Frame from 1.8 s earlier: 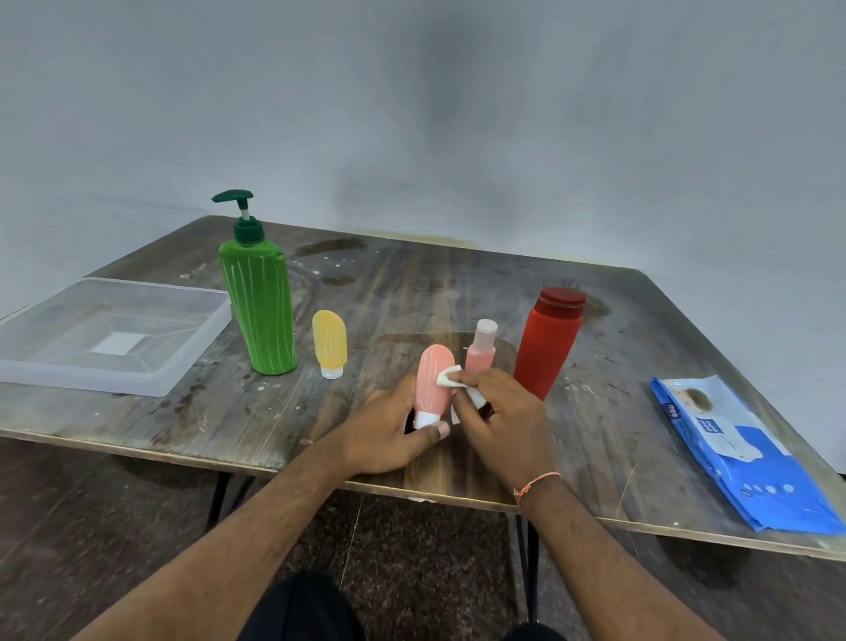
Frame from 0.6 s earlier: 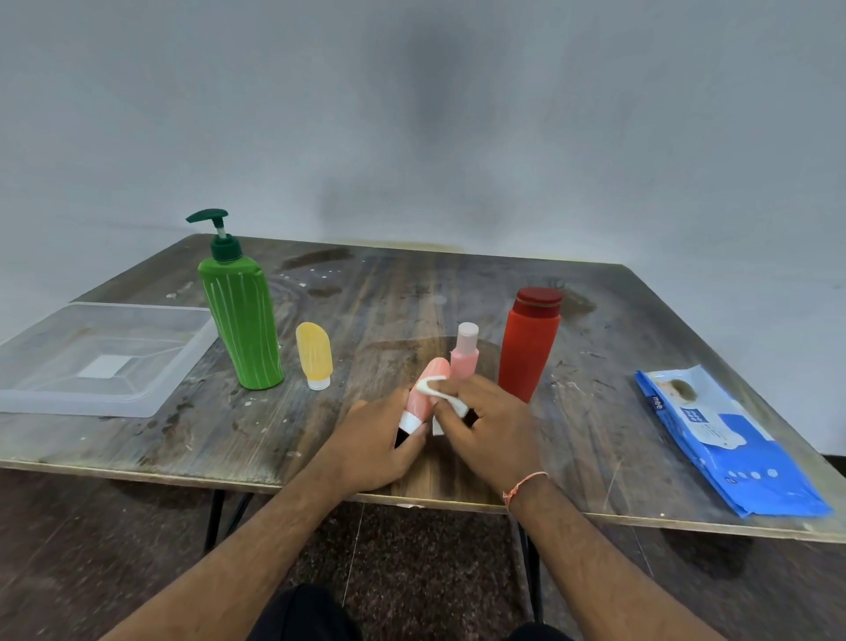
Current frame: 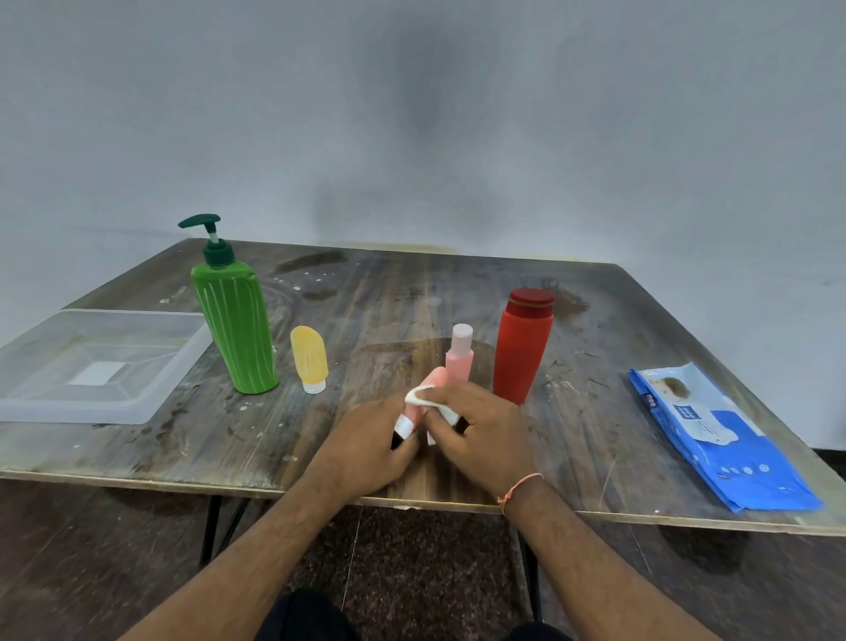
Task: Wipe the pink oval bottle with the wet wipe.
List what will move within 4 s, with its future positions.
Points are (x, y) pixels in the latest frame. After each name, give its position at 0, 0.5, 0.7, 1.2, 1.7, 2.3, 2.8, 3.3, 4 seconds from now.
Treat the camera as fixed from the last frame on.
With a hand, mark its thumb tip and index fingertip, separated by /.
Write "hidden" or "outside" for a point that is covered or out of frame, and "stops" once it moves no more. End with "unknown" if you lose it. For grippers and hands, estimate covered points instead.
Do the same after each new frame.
pink oval bottle: (422, 399) (424, 403) (429, 394) (425, 398) (408, 380) stops
white wet wipe: (431, 403) (454, 382) (420, 412) (460, 377) (429, 388) (420, 403) (429, 391) (433, 385) (428, 391)
left hand: (417, 428)/(418, 419) (422, 430)/(415, 414) (414, 427)/(423, 414) (423, 431)/(421, 415) (410, 409)/(413, 390) (396, 385)/(408, 410) (390, 378)/(403, 418) (391, 374)/(404, 414) (395, 380)/(410, 398)
right hand: (433, 405)/(420, 389) (455, 385)/(445, 363) (424, 415)/(410, 398) (459, 380)/(453, 355) (441, 398)/(430, 377) (426, 412)/(418, 388) (435, 401)/(428, 379) (440, 398)/(437, 375) (429, 399)/(429, 374)

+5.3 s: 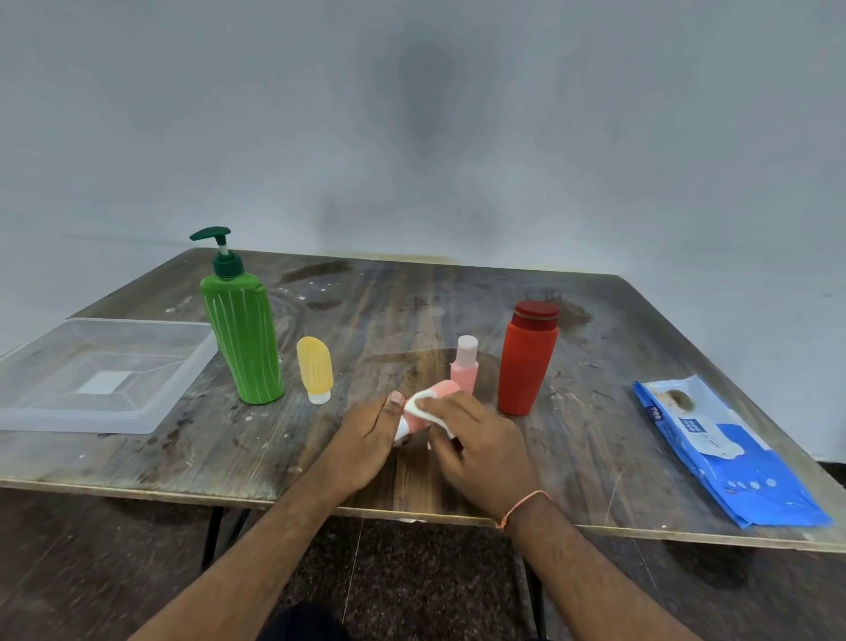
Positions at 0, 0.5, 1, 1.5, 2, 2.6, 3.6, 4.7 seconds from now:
pink oval bottle: (426, 404) (421, 414) (417, 399) (414, 387) (415, 386) (427, 406) (421, 410) (414, 393)
white wet wipe: (424, 410) (424, 401) (453, 388) (412, 404) (411, 409) (463, 385) (443, 385) (454, 383)
left hand: (398, 392)/(410, 434) (399, 394)/(406, 433) (384, 386)/(402, 419) (382, 379)/(400, 416) (384, 379)/(400, 419) (396, 395)/(404, 430) (394, 393)/(402, 427) (380, 383)/(404, 409)
right hand: (438, 423)/(423, 396) (440, 422)/(426, 390) (462, 401)/(455, 370) (432, 417)/(418, 394) (431, 420)/(417, 398) (471, 398)/(463, 366) (448, 411)/(441, 377) (456, 399)/(460, 359)

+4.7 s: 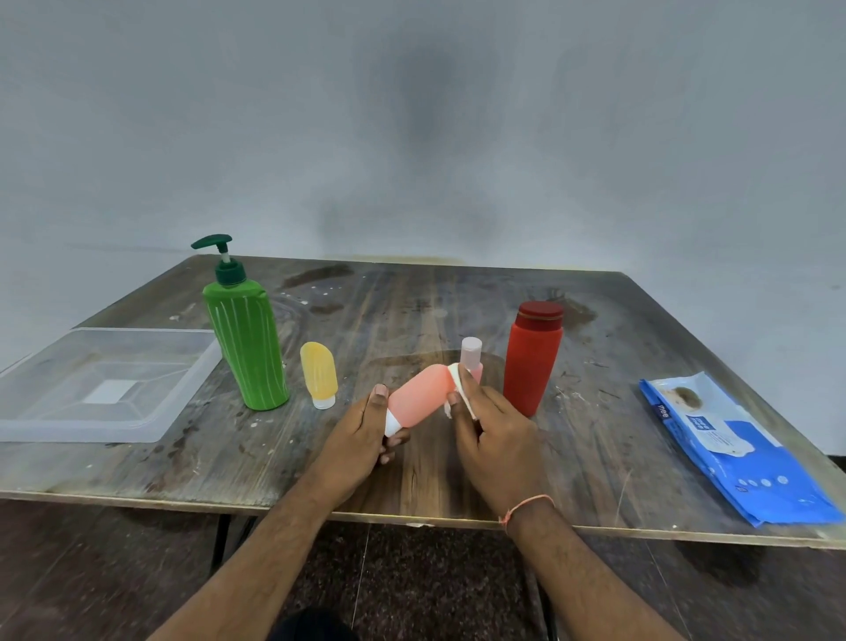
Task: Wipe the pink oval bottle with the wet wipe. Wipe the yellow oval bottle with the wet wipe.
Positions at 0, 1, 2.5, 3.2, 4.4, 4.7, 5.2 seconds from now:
pink oval bottle: (419, 397) (400, 379) (416, 366) stops
yellow oval bottle: (319, 374) (319, 374) (319, 374) (319, 374) (329, 370) (360, 383) (388, 399)
white wet wipe: (459, 386) (416, 413) (438, 425) (446, 432) (443, 432) (441, 431) (416, 405)
left hand: (384, 386)/(409, 413) (370, 379)/(395, 413) (409, 393)/(408, 375) (423, 395)/(412, 391) (346, 404)/(293, 346) (374, 413)/(355, 384) (396, 442)/(386, 397)
right hand: (461, 401)/(464, 362) (420, 430)/(418, 400) (442, 429)/(427, 412) (452, 439)/(437, 416) (448, 439)/(435, 419) (448, 437)/(435, 415) (425, 421)/(414, 392)

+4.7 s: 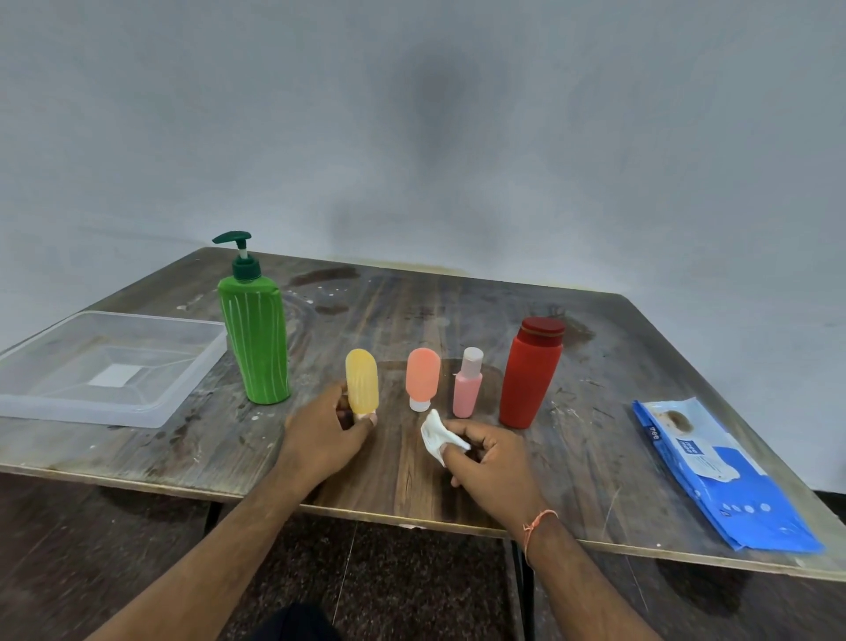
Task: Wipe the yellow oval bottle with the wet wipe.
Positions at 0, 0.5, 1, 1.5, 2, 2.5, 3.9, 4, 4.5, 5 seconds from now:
yellow oval bottle: (362, 385) (389, 402) (393, 406) (399, 409) (400, 413) (405, 420) (403, 425) (401, 424) (406, 419) (401, 408)
white wet wipe: (439, 436) (416, 409) (403, 425) (395, 442) (404, 428) (423, 404) (435, 397) (426, 398) (438, 392) (405, 410)
left hand: (373, 415)/(357, 385) (394, 444)/(386, 400) (398, 451)/(395, 422) (398, 456)/(397, 432) (398, 459)/(398, 431) (401, 463)/(397, 432) (394, 461)/(389, 426) (394, 459)/(389, 428) (394, 459)/(390, 428) (390, 447)/(393, 423)
right hand: (445, 442)/(435, 421) (424, 426)/(415, 396) (417, 434)/(408, 417) (407, 454)/(397, 434) (412, 443)/(405, 420) (435, 420)/(429, 395) (441, 416)/(438, 384) (434, 420)/(431, 387) (444, 415)/(442, 381) (423, 430)/(411, 399)

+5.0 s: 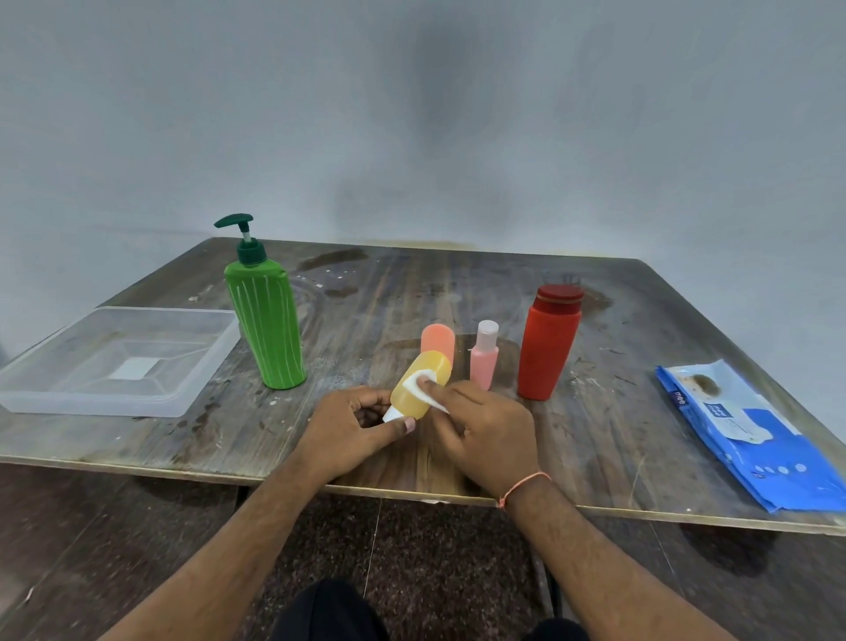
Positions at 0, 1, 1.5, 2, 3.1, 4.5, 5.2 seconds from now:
yellow oval bottle: (418, 385) (427, 382) (419, 388) (423, 378) (417, 373) (402, 366) (417, 380)
white wet wipe: (422, 387) (401, 407) (445, 363) (403, 398) (409, 391) (431, 371) (448, 360)
left hand: (409, 425)/(410, 400) (400, 405)/(421, 387) (392, 396)/(404, 420) (398, 402)/(416, 397) (387, 388)/(398, 414) (382, 372)/(389, 413) (397, 390)/(397, 429)
right hand: (441, 406)/(427, 375) (419, 417)/(403, 393) (458, 387)/(453, 350) (428, 410)/(408, 381) (433, 405)/(413, 374) (450, 392)/(441, 351) (463, 384)/(454, 345)

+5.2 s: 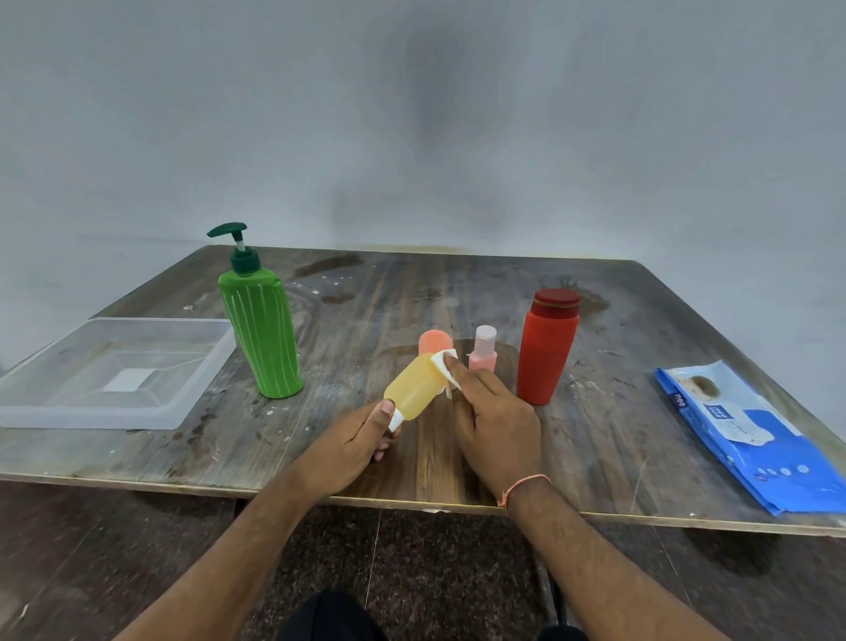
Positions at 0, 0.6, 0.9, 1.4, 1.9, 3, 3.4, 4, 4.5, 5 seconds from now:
yellow oval bottle: (415, 387) (417, 384) (422, 394) (424, 398) (428, 387) (424, 391) (418, 382) (407, 372) (404, 369) (378, 354)
white wet wipe: (446, 366) (421, 384) (443, 366) (435, 374) (404, 409) (467, 365) (444, 400) (440, 394) (424, 405) (425, 401)
left hand: (394, 399)/(395, 438) (398, 406)/(401, 431) (409, 419)/(404, 432) (411, 420)/(405, 427) (396, 416)/(397, 396) (402, 417)/(408, 398) (405, 413)/(404, 432) (394, 400)/(401, 430) (396, 398)/(397, 430) (381, 387)/(382, 376)
right hand: (461, 390)/(452, 352) (446, 406)/(426, 366) (461, 398)/(449, 354) (455, 403)/(439, 361) (428, 428)/(400, 392) (470, 382)/(465, 350) (434, 401)/(426, 399) (441, 401)/(429, 384) (430, 413)/(421, 388) (433, 410)/(423, 389)

